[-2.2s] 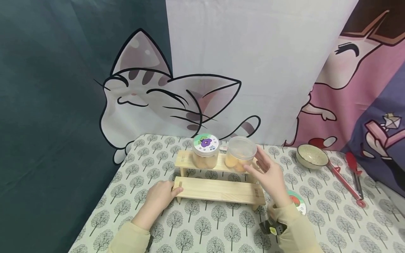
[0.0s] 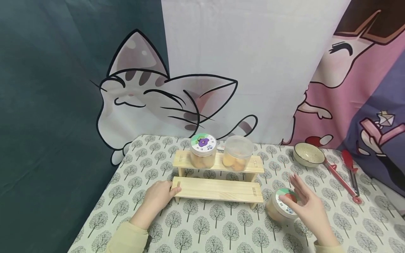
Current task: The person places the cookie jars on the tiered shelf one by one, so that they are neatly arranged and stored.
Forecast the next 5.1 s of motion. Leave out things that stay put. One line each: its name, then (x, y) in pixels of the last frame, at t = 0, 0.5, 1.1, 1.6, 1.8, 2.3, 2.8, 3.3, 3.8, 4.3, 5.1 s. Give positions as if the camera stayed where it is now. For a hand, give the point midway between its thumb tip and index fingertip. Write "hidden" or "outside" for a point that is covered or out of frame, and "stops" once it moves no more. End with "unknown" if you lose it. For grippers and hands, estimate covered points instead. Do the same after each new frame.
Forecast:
cookie jar with red fruit picture on lid: (282, 206) (282, 206) (282, 206) (282, 206) (282, 206) (282, 206) (284, 208) (284, 207) (286, 208) (287, 205) (287, 199)
right hand: (290, 184) (294, 191) (293, 196) (295, 202) (296, 204) (295, 205) (293, 204) (293, 205) (294, 205) (295, 203) (295, 199)

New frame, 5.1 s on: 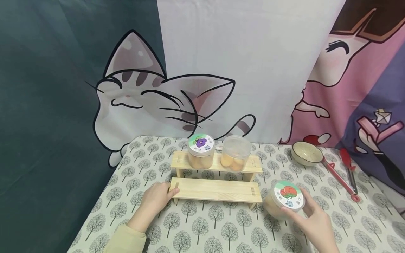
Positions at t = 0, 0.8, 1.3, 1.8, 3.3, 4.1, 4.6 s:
cookie jar with red fruit picture on lid: (283, 200) (282, 198) (278, 196) (271, 195) (246, 188) (231, 187) (218, 186)
right hand: (294, 198) (291, 195) (287, 193) (280, 191) (253, 186) (236, 183) (222, 182)

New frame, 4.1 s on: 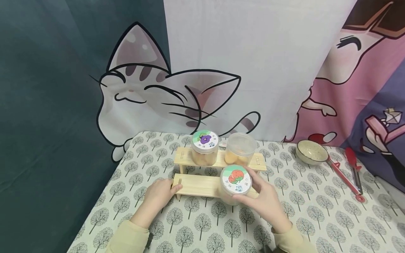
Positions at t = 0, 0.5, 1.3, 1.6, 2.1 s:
cookie jar with red fruit picture on lid: (235, 185) (221, 184) (208, 184) stops
right hand: (240, 181) (225, 180) (212, 180) stops

